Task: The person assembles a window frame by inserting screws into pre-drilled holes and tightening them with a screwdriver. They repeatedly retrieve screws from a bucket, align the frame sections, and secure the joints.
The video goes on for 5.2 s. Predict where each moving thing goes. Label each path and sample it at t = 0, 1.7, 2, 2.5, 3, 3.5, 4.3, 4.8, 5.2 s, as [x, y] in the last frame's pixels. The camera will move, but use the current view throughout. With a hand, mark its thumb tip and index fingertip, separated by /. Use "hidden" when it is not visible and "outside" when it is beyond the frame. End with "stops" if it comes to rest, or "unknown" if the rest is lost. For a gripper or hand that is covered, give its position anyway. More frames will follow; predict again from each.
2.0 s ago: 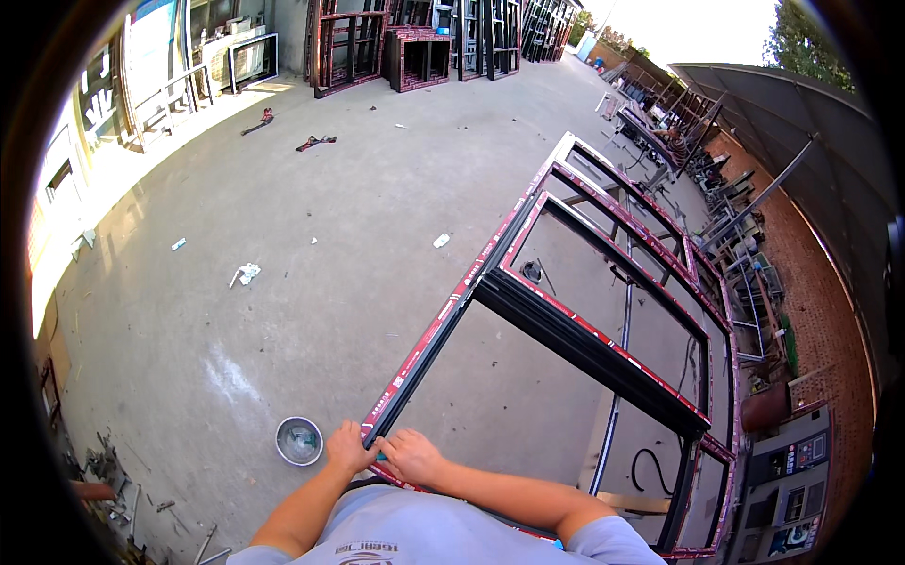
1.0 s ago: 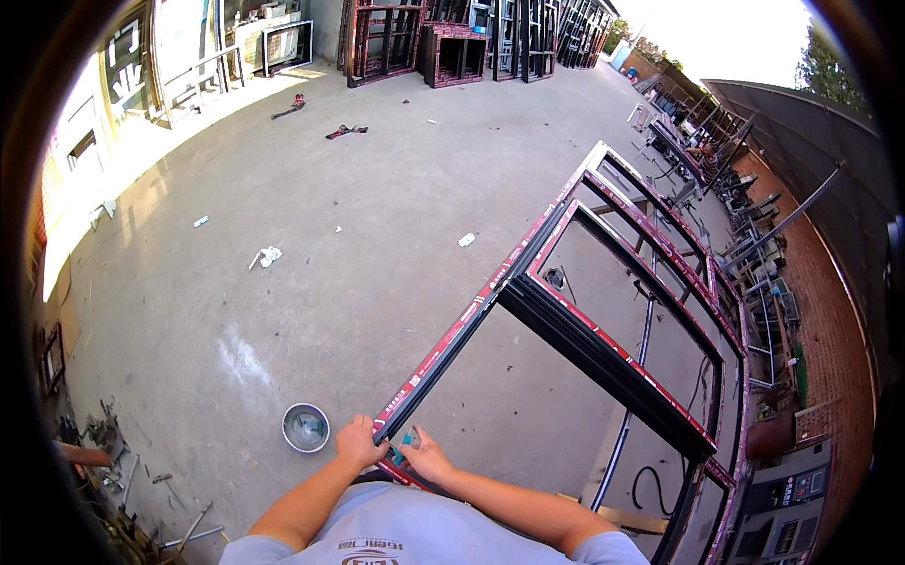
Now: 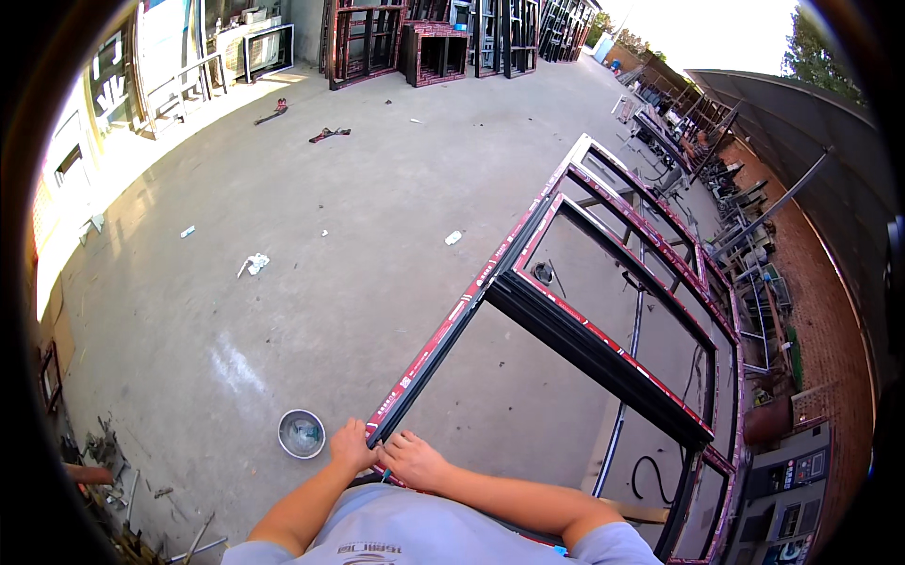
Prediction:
teal-handled screwdriver: [386, 472] [392, 453] [442, 430] [504, 410] [562, 338] [559, 288] [547, 289] stops
black window sash with red tape: [621, 309] [621, 309] [621, 309] [621, 309] [621, 309] [616, 297] [608, 298] stops
left hand: [379, 445]/[362, 433] [380, 445]/[361, 433] [381, 441]/[363, 433] [391, 420]/[371, 411] [424, 382]/[414, 361] [428, 380]/[418, 359] [429, 374]/[420, 354] [505, 285]/[502, 266] [506, 288]/[505, 271]
right hand: [389, 466]/[373, 443] [382, 455]/[385, 455] [427, 430]/[428, 433] [493, 404]/[493, 405] [550, 335]/[552, 340] [539, 295]/[554, 292] [529, 293]/[544, 290] stops

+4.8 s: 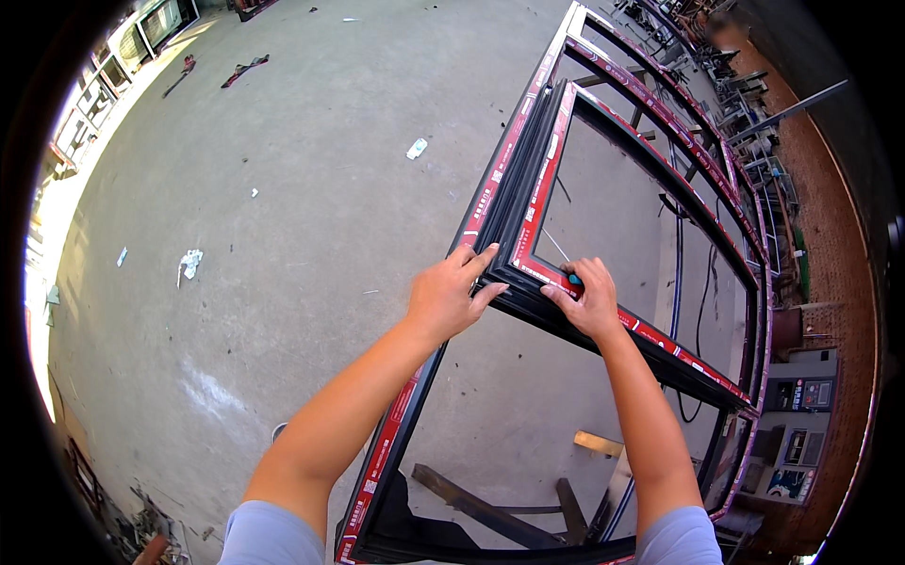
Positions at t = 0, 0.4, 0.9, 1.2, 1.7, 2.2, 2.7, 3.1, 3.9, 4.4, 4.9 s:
teal-handled screwdriver: [571, 273] [570, 271] [571, 271] [569, 271] [603, 287] [531, 515] [542, 561] outside outside outside [597, 499]
black window sash with red tape: [643, 237] [638, 238] [640, 239] [641, 243] [656, 252] [661, 260] stops
left hand: [500, 288]/[491, 250] [503, 285]/[498, 253] [507, 284]/[505, 252] [496, 298]/[496, 262] [287, 458]/[289, 446] [302, 551]/[298, 537] outside outside [302, 494]/[300, 489] [343, 509]/[334, 501] [347, 478]/[338, 465]
right hand: [544, 291]/[566, 274] [543, 290]/[567, 275] [543, 287]/[567, 275] [541, 287]/[566, 275] [579, 285]/[597, 274] [525, 520]/[526, 507] [537, 564]/[538, 553] outside/[526, 560] outside outside/[529, 564] [592, 504]/[596, 492]

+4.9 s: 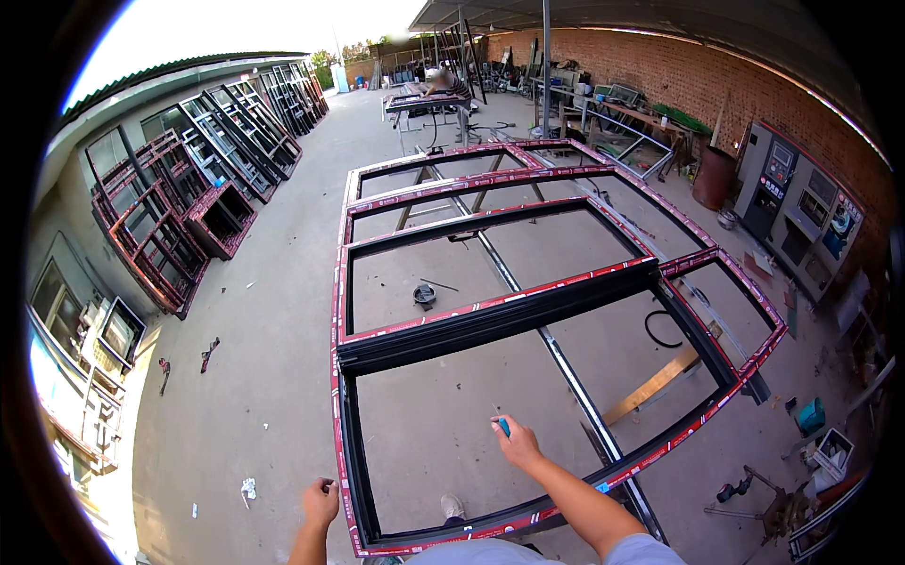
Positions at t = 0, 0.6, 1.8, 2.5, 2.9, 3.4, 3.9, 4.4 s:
teal-handled screwdriver: [502, 422] [426, 322] [432, 319] [436, 319] [439, 325] [485, 371] [546, 172] [466, 174]
black window sash with red tape: [488, 266] [480, 272] [489, 278] [474, 266] [462, 238] [489, 243] [496, 259] [488, 260]
left hand: [336, 485]/[333, 483] [343, 402]/[339, 402] [352, 285]/[344, 281] [349, 277]/[348, 272] [335, 255]/[325, 249] [315, 288]/[298, 288] [312, 315]/[293, 321] [340, 472]/[344, 468]
right hand: [497, 427]/[498, 419] [428, 344]/[430, 322] [424, 345]/[432, 321] [428, 344]/[436, 322] [431, 341]/[434, 326] [469, 371]/[482, 365] [522, 168]/[541, 171] [453, 170]/[467, 167]

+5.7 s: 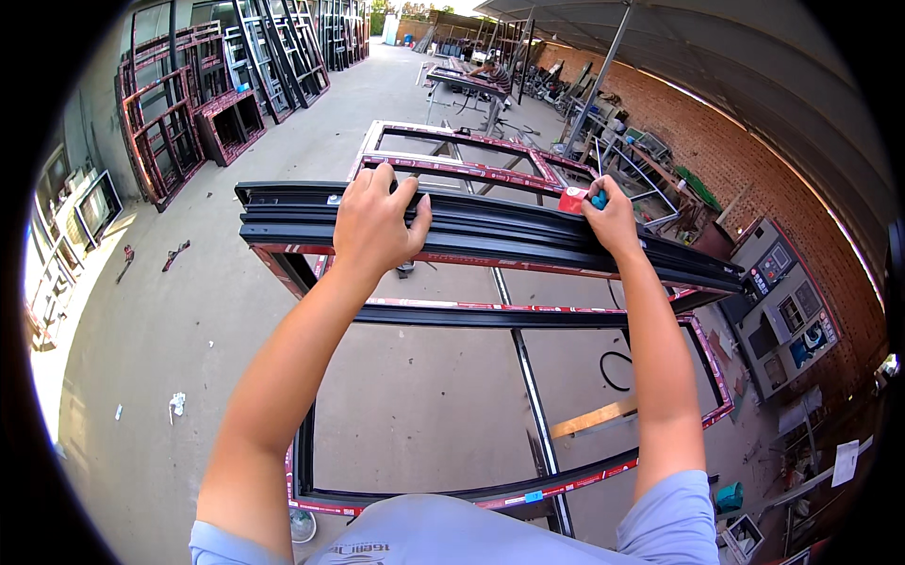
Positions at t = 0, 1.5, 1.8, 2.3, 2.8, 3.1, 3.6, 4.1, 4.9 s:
teal-handled screwdriver: [598, 195] hidden hidden hidden hidden [326, 497] [317, 497] [308, 497] [302, 488]
black window sash with red tape: [502, 275] hidden hidden hidden hidden [431, 248] [456, 251] [487, 264] [501, 270]
right hand: [582, 199]/[595, 193] [327, 498]/[327, 495] [319, 498]/[320, 495] [307, 502]/[314, 504] [302, 511]/[315, 494] [308, 503]/[349, 485] [311, 514]/[306, 510] [299, 505]/[309, 485] [307, 478]/[316, 471]

